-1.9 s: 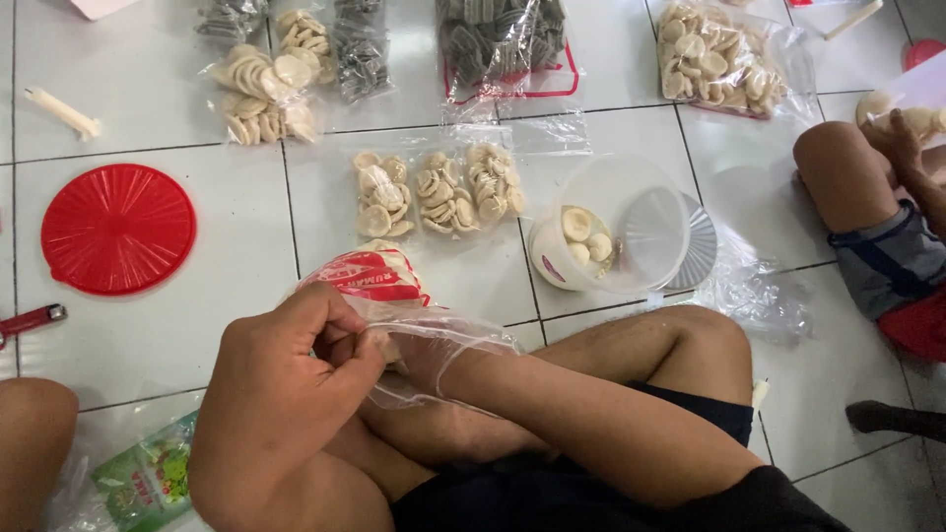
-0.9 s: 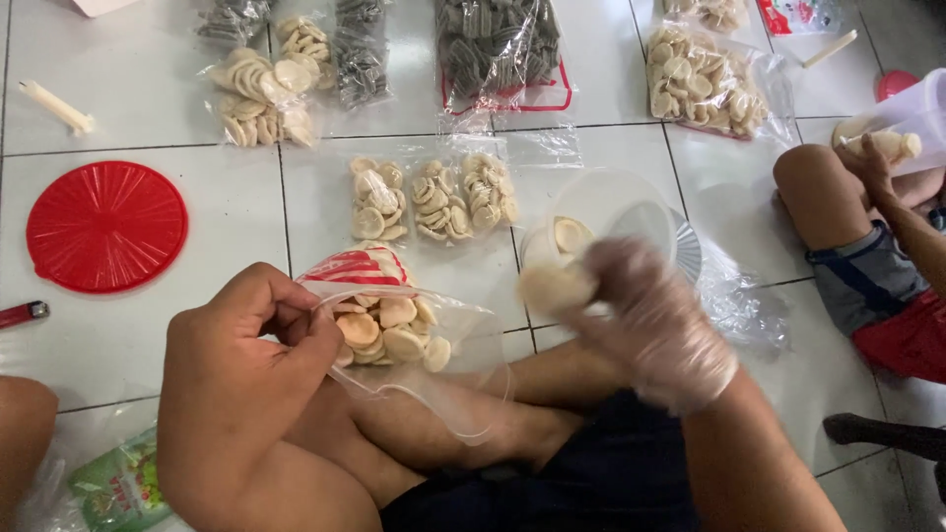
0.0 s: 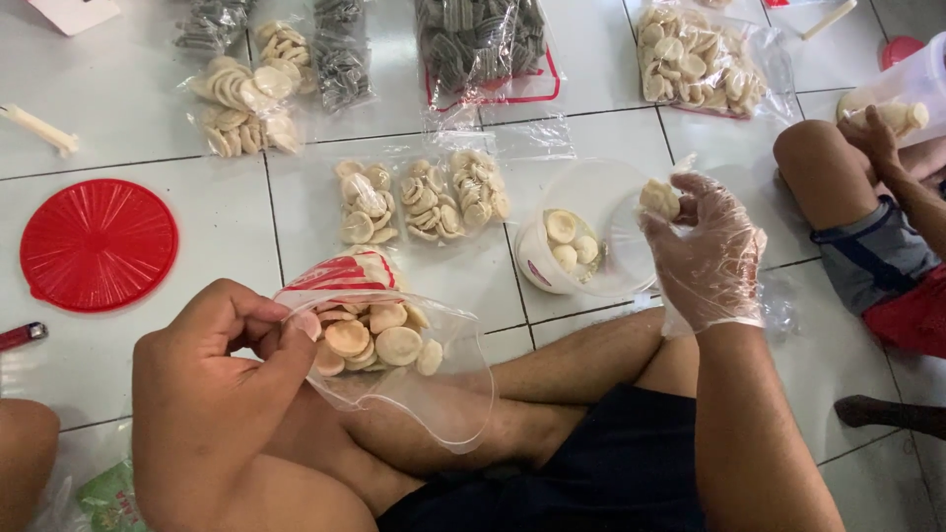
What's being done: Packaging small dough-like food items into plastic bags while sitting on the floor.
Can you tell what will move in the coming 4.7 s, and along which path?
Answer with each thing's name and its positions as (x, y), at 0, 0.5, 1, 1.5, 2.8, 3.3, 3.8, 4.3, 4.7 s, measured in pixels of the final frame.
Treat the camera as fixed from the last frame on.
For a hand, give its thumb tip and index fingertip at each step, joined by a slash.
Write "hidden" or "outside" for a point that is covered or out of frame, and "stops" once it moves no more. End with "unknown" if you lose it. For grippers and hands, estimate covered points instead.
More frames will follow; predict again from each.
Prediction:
clear plastic bag with red print holding round crackers: (372, 328) (367, 324) (358, 313) (348, 314) (365, 332) (371, 327) stops
handful of pale round crackers: hidden hidden hidden hidden (453, 330) (630, 225) (645, 237) (642, 240) (637, 243)
left hand: (304, 327)/(281, 331) (304, 326)/(285, 324) (340, 371)/(329, 361) (346, 369)/(333, 362) (327, 335)/(308, 325) (314, 327)/(294, 309) stops
right hand: (650, 223)/(675, 187) (647, 243)/(681, 204) (347, 386)/(376, 357) (380, 368)/(376, 359) (452, 355)/(451, 312) (605, 229)/(636, 209) (637, 243)/(676, 248) (633, 244)/(674, 224) (632, 245)/(670, 220)

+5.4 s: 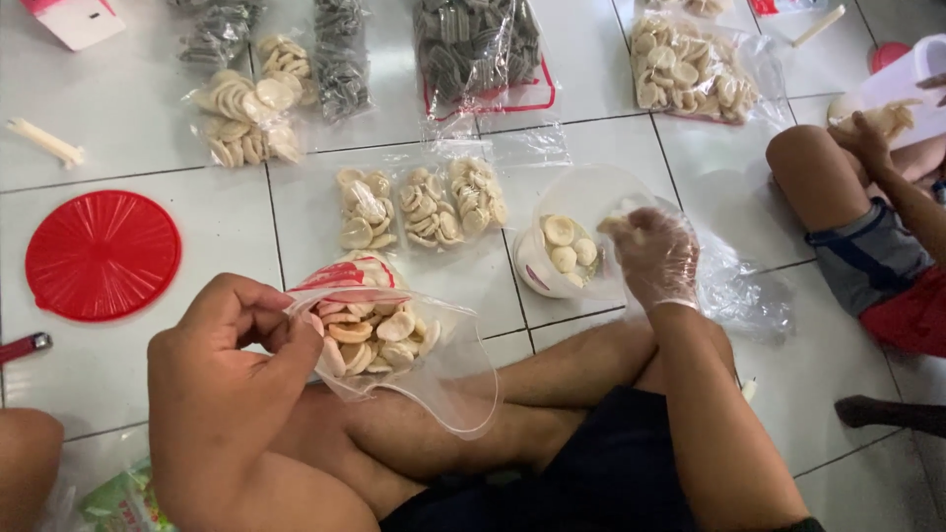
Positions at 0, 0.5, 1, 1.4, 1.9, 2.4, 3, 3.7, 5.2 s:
clear plastic bag with red print holding round crackers: (372, 328) (370, 330) (367, 327) (361, 324) (344, 322) (344, 323) hidden hidden (381, 358)
handful of pale round crackers: (621, 228) (635, 243) (631, 236) (640, 227) (640, 226) hidden hidden hidden hidden
left hand: (305, 331)/(286, 320) (304, 333)/(285, 319) (296, 325)/(282, 314) (273, 323)/(260, 300) (227, 301)/(208, 279) (235, 306)/(218, 280) (289, 342)/(283, 331) (321, 358)/(318, 352) (302, 441)/(249, 415)
right hand: (613, 225)/(625, 228) (629, 240)/(646, 221) (623, 245)/(643, 224) (629, 236)/(659, 217) (633, 233)/(670, 214) (655, 227)/(694, 202) (386, 368)/(361, 340) (375, 344)/(370, 337) (631, 224)/(646, 210)

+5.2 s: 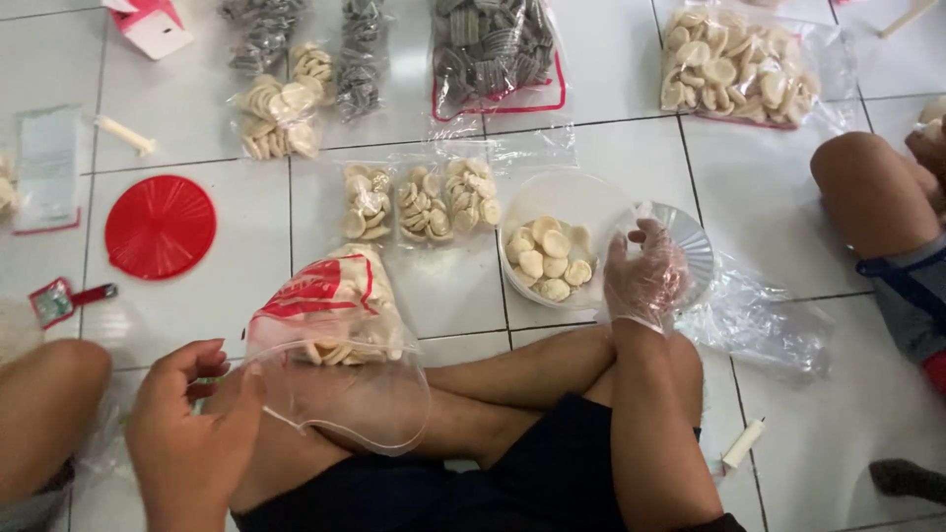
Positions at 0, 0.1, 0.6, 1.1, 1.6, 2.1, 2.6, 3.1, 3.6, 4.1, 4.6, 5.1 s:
clear plastic bag with red print holding round crackers: (337, 328) (337, 328) (336, 339) (324, 329) (301, 329) (340, 336) (331, 330) (348, 314) (353, 315) (350, 324) stops
small stack of pale round crackers: hidden hidden hidden hidden hidden hidden hidden (522, 266) (601, 225) (603, 215) (612, 208) hidden
left hand: (251, 381)/(214, 351) (266, 390)/(220, 363) (302, 426)/(269, 398) (240, 407)/(220, 386) (225, 407)/(221, 372) (254, 385)/(267, 372) (245, 387)/(266, 374) (265, 364)/(259, 343) (261, 364)/(260, 343) (255, 368)/(259, 351) (259, 369)/(262, 350) (254, 375)/(264, 360)
right hand: (624, 237)/(641, 224) (627, 242)/(636, 229) (407, 401)/(438, 329) (412, 339)/(423, 292) (324, 374)/(307, 349) (355, 313)/(356, 304) (329, 362)/(332, 331) (537, 286)/(562, 267) (609, 241)/(623, 208) (617, 222)/(627, 192) (609, 223)/(656, 188) (634, 226)/(663, 208)

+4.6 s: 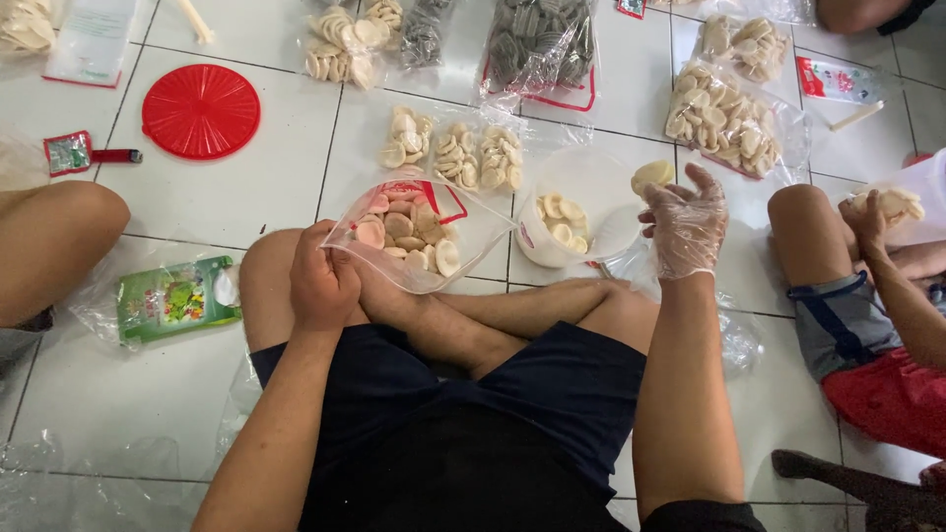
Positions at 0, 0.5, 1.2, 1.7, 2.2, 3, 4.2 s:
left hand: (336, 240)/(338, 228) (337, 239)/(341, 234) (346, 253)/(352, 248) stops
right hand: (650, 188)/(691, 169) (678, 182)/(702, 173) (423, 253)/(416, 228) (423, 255)/(420, 223) (676, 169)/(718, 156) (524, 230)/(515, 214) (559, 193)/(579, 183)

